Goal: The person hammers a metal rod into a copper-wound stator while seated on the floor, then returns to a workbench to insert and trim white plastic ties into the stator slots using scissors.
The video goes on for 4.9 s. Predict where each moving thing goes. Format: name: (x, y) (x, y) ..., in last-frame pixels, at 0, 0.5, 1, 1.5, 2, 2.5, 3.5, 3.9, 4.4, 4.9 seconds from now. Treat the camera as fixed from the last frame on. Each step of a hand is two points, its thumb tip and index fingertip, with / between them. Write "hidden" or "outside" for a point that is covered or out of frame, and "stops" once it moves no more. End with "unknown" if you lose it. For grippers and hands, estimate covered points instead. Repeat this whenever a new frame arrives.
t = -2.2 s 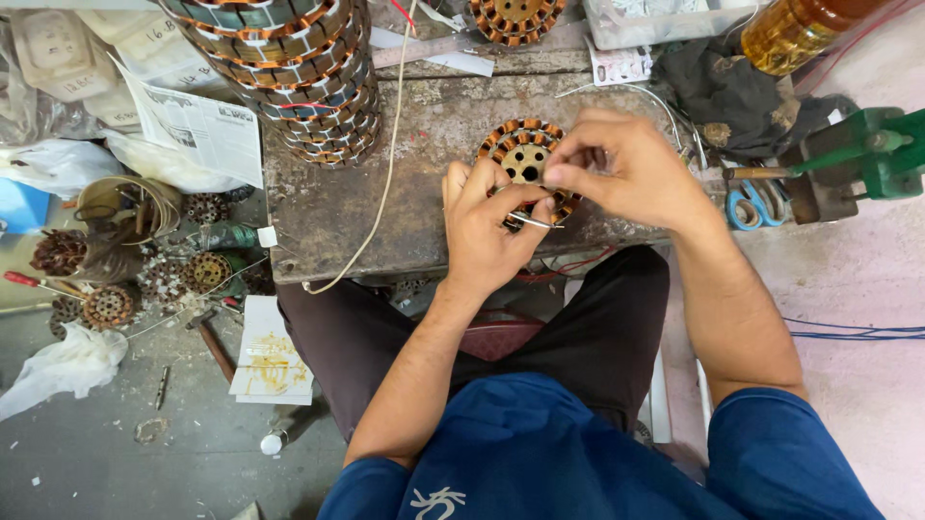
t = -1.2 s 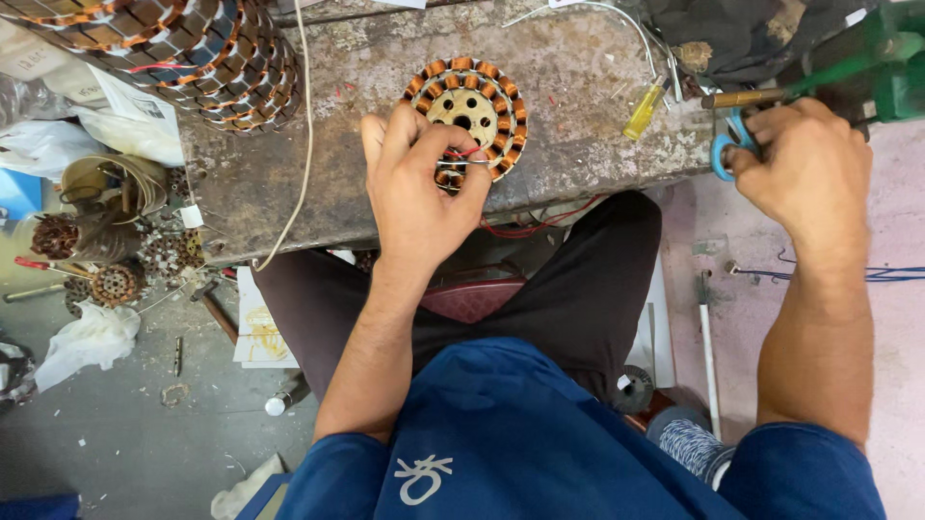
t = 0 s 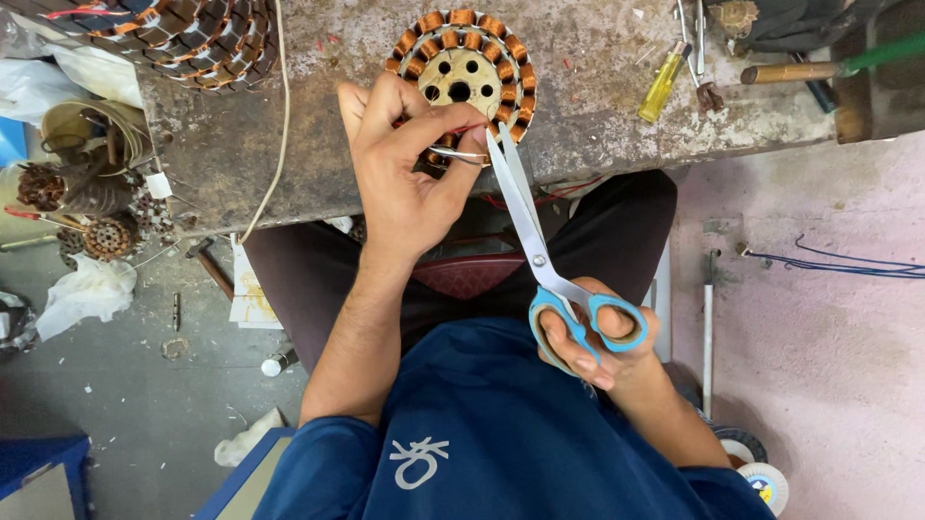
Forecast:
blue-handled scissors: (543, 269) (543, 259) (539, 260) (645, 151) (601, 105) (626, 115) stops
white connector with red, black and white wires: (457, 146) (456, 144) (454, 146) (446, 161) (453, 154) (453, 160) (490, 64) (518, 11) (439, 21) (464, 17)
copper-wound stator: (460, 91) (460, 91) (460, 91) (460, 91) (460, 91) (460, 91) (482, 94) (481, 103) stops
left hand: (486, 132)/(477, 115) (485, 135)/(477, 114) (481, 135)/(475, 120) (483, 137)/(458, 133) (477, 143)/(461, 142) (479, 146)/(470, 131) (469, 82)/(474, 36) (505, 4)/outside (426, 39)/(416, 5) (449, 6)/outside
right hand: (617, 314)/(557, 340) (617, 302)/(559, 327) (612, 303)/(558, 328) (626, 200)/(660, 182) (618, 166)/(639, 131) (503, 128)/(501, 116) (494, 163)/(504, 122) (496, 185)/(538, 73) (553, 146)/(547, 1) (565, 58)/outside

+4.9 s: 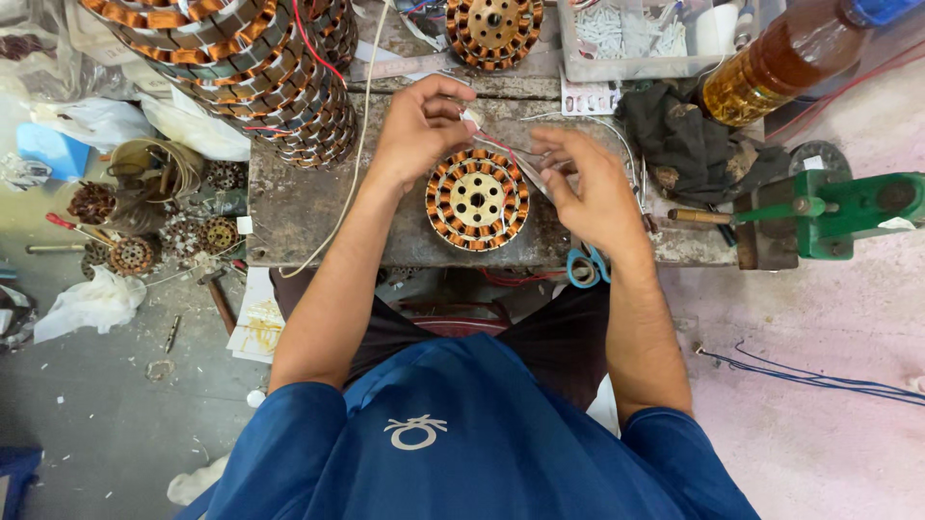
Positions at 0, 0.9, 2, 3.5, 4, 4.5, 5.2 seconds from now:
white connector with red, black and white wires: (484, 137) (484, 122) (493, 114) (495, 171) (488, 173) (481, 176) (520, 185)
left hand: (475, 129)/(473, 95) (462, 104)/(455, 50) (466, 136)/(486, 82) (486, 151)/(490, 137) (480, 154)/(475, 146) (470, 170)/(464, 166) (523, 218)/(522, 208)
right hand: (548, 176)/(535, 129) (529, 146)/(534, 115) (505, 132)/(506, 121) (498, 256)/(510, 239) (496, 285)/(497, 278) (525, 278)/(497, 262) (546, 218)/(551, 209)

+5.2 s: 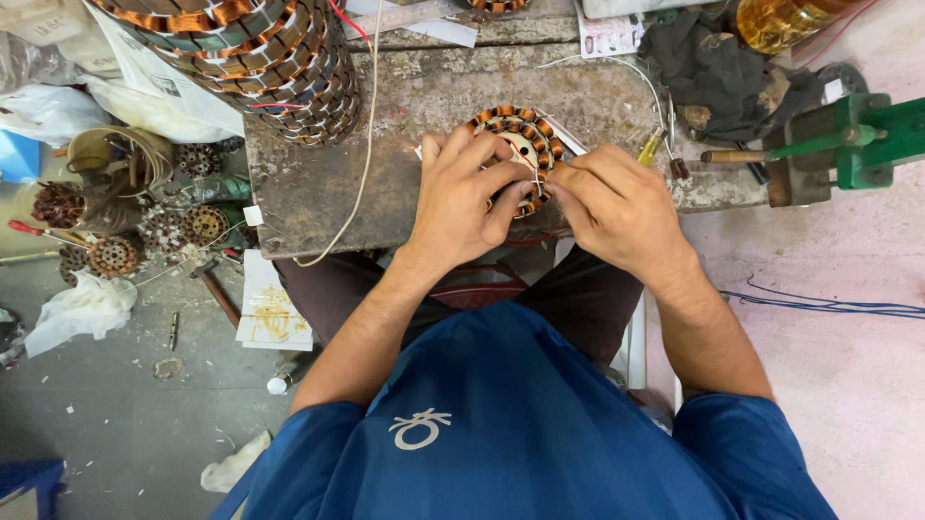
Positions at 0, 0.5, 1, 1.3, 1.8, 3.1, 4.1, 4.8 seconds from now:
white connector with red, black and white wires: (520, 156) (521, 152) (524, 151) (522, 153) (519, 157) (513, 154) (485, 136) (476, 137)
right hand: (552, 189)/(557, 180) (554, 185)/(553, 174) (553, 186)/(551, 178) (549, 184)/(549, 174) (542, 178)/(547, 173) (540, 181)/(544, 176) (560, 214)/(534, 192) (580, 218)/(544, 191)

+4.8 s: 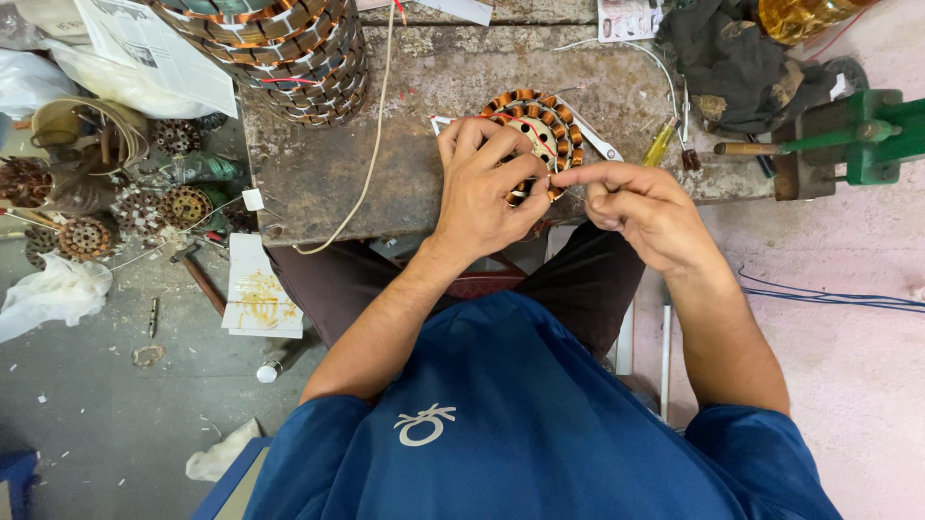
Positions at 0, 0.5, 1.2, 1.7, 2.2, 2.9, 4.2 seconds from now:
right hand: (600, 208)/(564, 179) (601, 207)/(563, 179) (564, 195)/(567, 186) (567, 180)/(573, 174) (561, 164)/(567, 157) (570, 173)/(575, 168) (566, 169)/(574, 164)

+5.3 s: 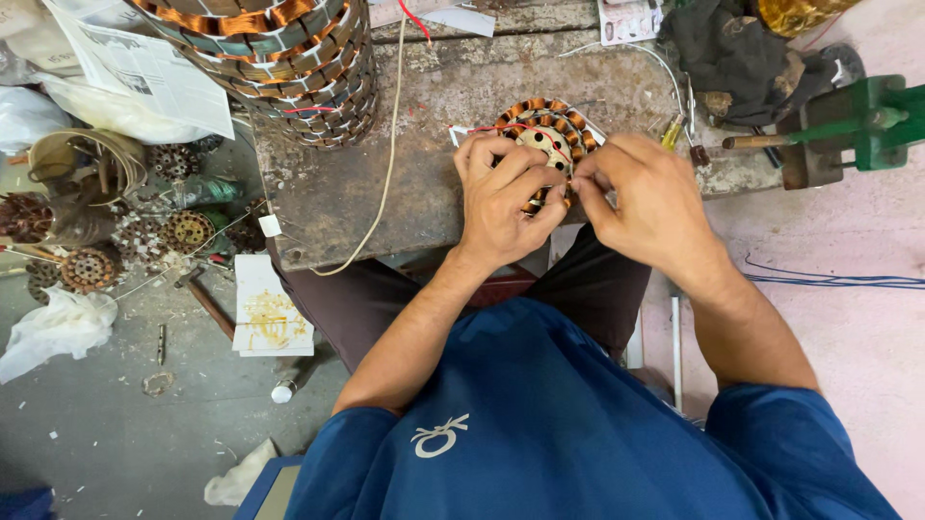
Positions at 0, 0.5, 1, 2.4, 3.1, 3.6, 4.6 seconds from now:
blue-handled scissors: (591, 137) (591, 137) (591, 137) (591, 137) (591, 137) (591, 137) (618, 289)
right hand: (578, 181)/(586, 176) (576, 189)/(584, 184) (578, 174)/(583, 168) (582, 185)/(586, 177) (584, 194)/(589, 186) (619, 161)/(624, 148) (672, 335)/(606, 345)

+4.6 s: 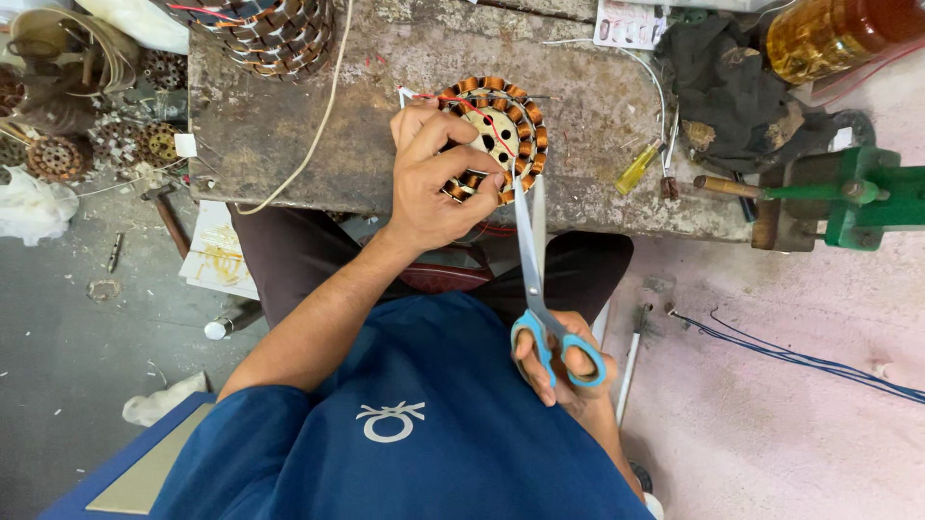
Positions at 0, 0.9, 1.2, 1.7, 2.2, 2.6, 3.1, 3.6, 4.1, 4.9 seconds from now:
blue-handled scissors: (535, 293) (528, 282) (528, 278) (589, 253) (510, 244) stops
white connector with red, black and white wires: (454, 101) (454, 102) (454, 101) (451, 104) (448, 109) (437, 105) (439, 107) (411, 120) (406, 100) (409, 95)
left hand: (494, 182)/(489, 172) (496, 181)/(488, 172) (495, 181)/(487, 172) (490, 181)/(485, 169) (491, 184)/(481, 170) (496, 186)/(482, 170) (483, 181)/(469, 157) (400, 147)/(382, 135) (397, 134)/(383, 129) (393, 128)/(366, 99)
right hand: (579, 353)/(518, 349) (577, 336)/(528, 346) (578, 333)/(532, 345) (563, 302)/(578, 290) (551, 188)/(545, 169) (522, 201)/(506, 178) (521, 164)/(528, 146) (517, 131)/(516, 116) (546, 107)/(549, 98) (561, 122)/(567, 117)

